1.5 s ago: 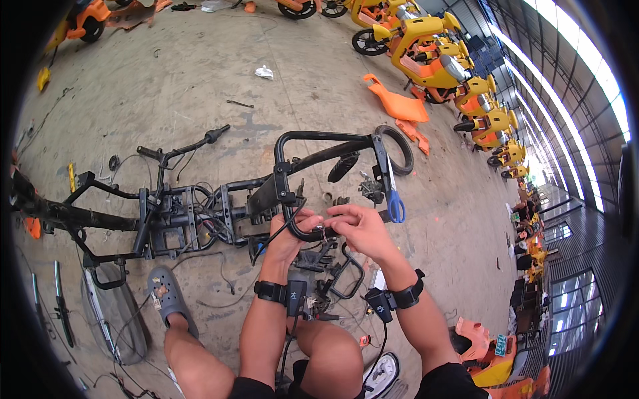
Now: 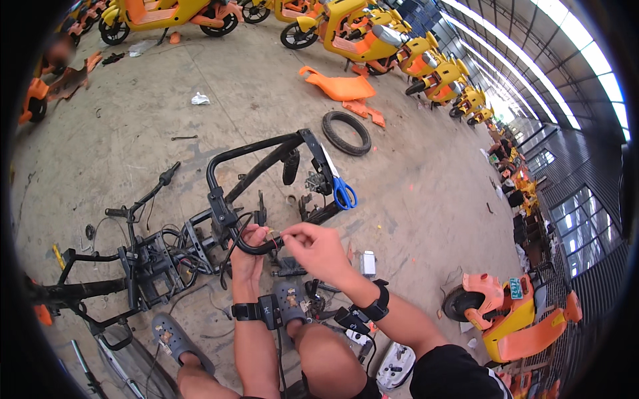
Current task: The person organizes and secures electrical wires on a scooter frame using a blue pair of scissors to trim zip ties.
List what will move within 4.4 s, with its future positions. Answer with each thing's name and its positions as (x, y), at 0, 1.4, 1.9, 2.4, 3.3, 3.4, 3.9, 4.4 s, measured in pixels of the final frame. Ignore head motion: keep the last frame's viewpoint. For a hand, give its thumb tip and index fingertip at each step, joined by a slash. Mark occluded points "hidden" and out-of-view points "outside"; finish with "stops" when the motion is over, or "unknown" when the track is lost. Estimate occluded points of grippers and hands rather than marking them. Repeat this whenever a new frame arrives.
black cable with thin red wires: (273, 236) (262, 236) (263, 236) (267, 244) (252, 230) (247, 227) (250, 233) (258, 237)
left hand: (260, 231)/(256, 226) (250, 228)/(258, 225) (246, 229)/(249, 225) (257, 243)/(267, 245) (258, 232)/(259, 243) (255, 231)/(257, 244) (249, 225)/(256, 239) (265, 239)/(267, 252)
right hand: (287, 243)/(288, 232) (280, 221)/(276, 226) (277, 220)/(271, 228) (293, 206)/(274, 212) (351, 390)/(336, 395) (340, 389)/(325, 395) (319, 357)/(306, 363) (303, 352)/(291, 355)

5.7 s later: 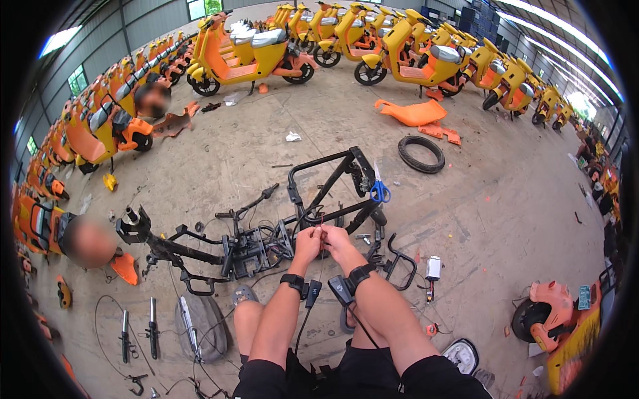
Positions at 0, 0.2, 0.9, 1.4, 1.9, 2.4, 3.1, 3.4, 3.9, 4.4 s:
black cable with thin red wires: (318, 223) (315, 224) (314, 223) (312, 225) (316, 228) (319, 231) (318, 234) (317, 235) (318, 240) (312, 219)
left hand: (319, 227)/(322, 238) (315, 228)/(318, 239) (313, 226)/(314, 233) (314, 228)/(315, 232) (317, 236)/(319, 236) (320, 239)/(320, 241) (318, 243)/(318, 245) (318, 244)/(317, 245) (316, 250)/(316, 254) (314, 241)/(314, 244)
right hand: (322, 225)/(318, 229) (322, 222)/(316, 227) (315, 224)/(310, 228) (313, 224)/(309, 226) (316, 230)/(310, 232) (318, 236)/(312, 237) (317, 239)/(311, 242) (317, 241)/(311, 244) (318, 247)/(309, 250) (310, 221)/(300, 226)

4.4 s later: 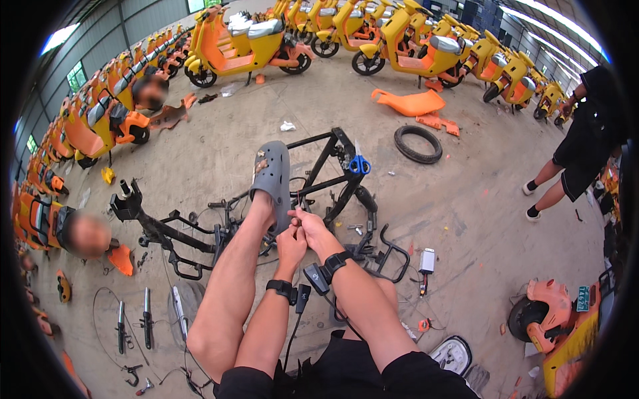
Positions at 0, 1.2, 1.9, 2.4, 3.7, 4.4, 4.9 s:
black cable with thin red wires: (299, 205) (309, 224) (302, 201) (302, 201) (303, 205) (280, 213) (292, 205)
left hand: (301, 228)/(301, 231) (309, 230)/(316, 228) (321, 261)/(328, 259) (309, 262)/(315, 260) (286, 256)/(288, 254) (278, 241)/(278, 235) (300, 233)/(298, 230)
right hand: (298, 207)/(288, 213) (312, 234)/(309, 233) (322, 268)/(319, 263) (310, 266)/(307, 262) (311, 217)/(313, 214) (301, 235)/(304, 238) (299, 238)/(302, 236)

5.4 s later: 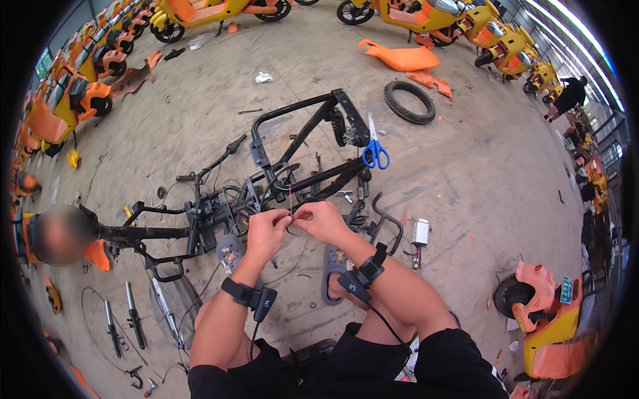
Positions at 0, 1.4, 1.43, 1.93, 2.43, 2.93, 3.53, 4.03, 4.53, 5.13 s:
black cable with thin red wires: (291, 202) (296, 210) (296, 211) (300, 206) (301, 211) (301, 215) (298, 214) (291, 212) (290, 211) (288, 216)
left hand: (289, 218)/(287, 214) (277, 215)/(275, 215) (279, 215)/(276, 214) (279, 214)/(278, 212) (282, 216)/(283, 215) (285, 220)/(288, 228) (289, 221)/(288, 233) (287, 222)/(286, 231) (288, 220)/(287, 232) (283, 227)/(283, 225)
right hand: (295, 222)/(296, 217) (283, 208)/(282, 214) (284, 208)/(284, 213) (289, 206)/(288, 196) (285, 211)/(282, 201) (283, 214)/(280, 201) (285, 210)/(282, 202) (283, 213)/(283, 207) stops

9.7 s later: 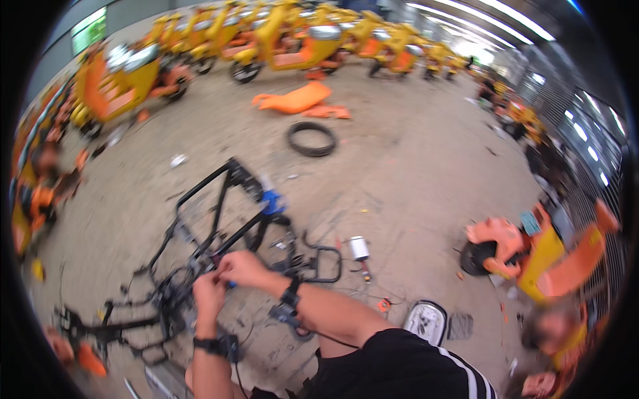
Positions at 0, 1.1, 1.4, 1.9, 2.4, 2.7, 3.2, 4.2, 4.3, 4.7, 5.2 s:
black cable with thin red wires: (217, 267) (219, 263) (216, 262) (217, 263) (217, 265) (218, 265) (219, 267) (219, 265) (223, 265) (238, 246) (217, 252)
left hand: (222, 279)/(221, 275) (223, 275)/(223, 271) (217, 275)/(219, 272) (216, 272)/(215, 270) (219, 273)/(215, 273) (218, 272)/(213, 273) (217, 270)/(211, 274) (220, 270)/(217, 274) (233, 268)/(225, 271) (244, 253)/(241, 258) (223, 258)/(222, 260)
right hand: (222, 275)/(223, 271) (226, 272)/(228, 268) (222, 275)/(224, 270) (222, 277)/(221, 272) (228, 278)/(226, 275) (227, 279)/(227, 276) (229, 285)/(227, 282) (233, 273)/(234, 273) (235, 268)/(239, 269) (239, 256)/(242, 258) (216, 258)/(219, 256)

